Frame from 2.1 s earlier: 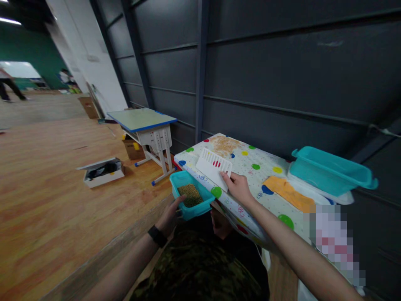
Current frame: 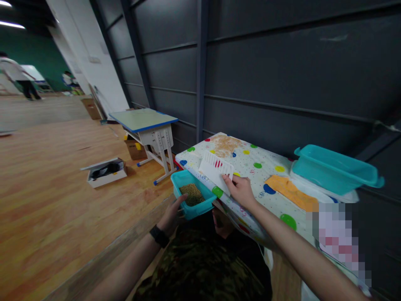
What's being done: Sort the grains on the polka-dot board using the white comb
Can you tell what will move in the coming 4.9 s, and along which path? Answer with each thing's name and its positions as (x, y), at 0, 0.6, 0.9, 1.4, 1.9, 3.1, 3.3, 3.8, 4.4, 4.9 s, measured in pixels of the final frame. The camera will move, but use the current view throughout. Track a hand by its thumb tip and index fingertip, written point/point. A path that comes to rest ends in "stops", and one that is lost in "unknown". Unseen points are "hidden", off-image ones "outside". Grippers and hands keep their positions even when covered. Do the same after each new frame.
white slotted plastic comb: (216, 169) (236, 155) (235, 157) (227, 162) (213, 167) (210, 157) (203, 163) (235, 152) (228, 155) (227, 154)
left hand: (187, 195)/(190, 197) (184, 193)/(187, 194) (183, 194)/(187, 196) (187, 196)/(189, 198) (185, 194)/(188, 195) (181, 189)/(183, 192) (182, 189)/(183, 192) (182, 192)/(184, 194) (186, 195)/(187, 198) (185, 195)/(188, 197)
right hand: (223, 174)/(233, 189) (240, 159)/(241, 171) (240, 162)/(242, 175) (232, 169)/(237, 183) (220, 176)/(226, 190) (218, 161)/(227, 174) (210, 167)/(222, 179) (238, 156)/(242, 170) (234, 161)/(236, 172) (234, 161)/(235, 172)

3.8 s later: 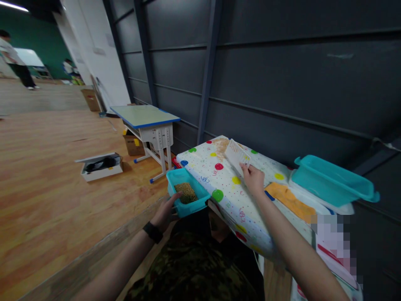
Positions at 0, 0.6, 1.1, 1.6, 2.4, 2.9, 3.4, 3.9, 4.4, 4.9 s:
white slotted plastic comb: (237, 156) (229, 158) (228, 158) (225, 161) (215, 166) (218, 166) (252, 162) (247, 175) (240, 164) (231, 168)
small teal container with grains: (187, 191) (190, 196) (191, 195) (192, 196) (192, 195) (192, 194) (198, 203) (196, 199) (196, 199) (192, 195)
left hand: (181, 193)/(183, 194) (185, 196)/(186, 199) (184, 196)/(186, 198) (184, 197)/(187, 200) (185, 197)/(188, 200) (185, 195)/(187, 197) (189, 203)/(192, 205) (189, 201)/(192, 200) (190, 200)/(192, 201) (186, 197)/(188, 197)
right hand: (240, 160)/(243, 174) (235, 165)/(236, 176) (235, 165)/(236, 176) (230, 169)/(232, 180) (223, 174)/(229, 187) (230, 169)/(236, 182) (256, 164)/(256, 168) (250, 182)/(252, 186) (244, 174)/(247, 179) (239, 176)/(240, 180)

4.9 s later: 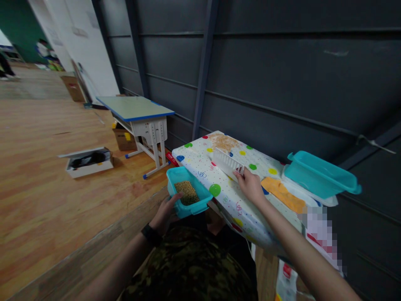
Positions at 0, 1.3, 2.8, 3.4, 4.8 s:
white slotted plastic comb: (227, 164) (238, 155) (233, 168) (236, 163) (206, 167)
right hand: (235, 172)/(237, 176) (243, 161)/(243, 165) (240, 179)/(239, 184) (241, 176)/(241, 184) (220, 172)/(217, 172)

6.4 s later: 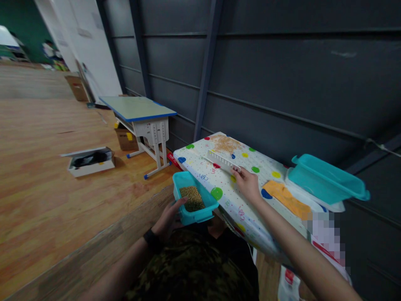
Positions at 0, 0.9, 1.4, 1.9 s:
white slotted plastic comb: (222, 162) (224, 160) (221, 164) (221, 172)
right hand: (233, 170)/(230, 172) (233, 170)/(232, 177) (231, 170)/(232, 178) (232, 178)/(236, 190)

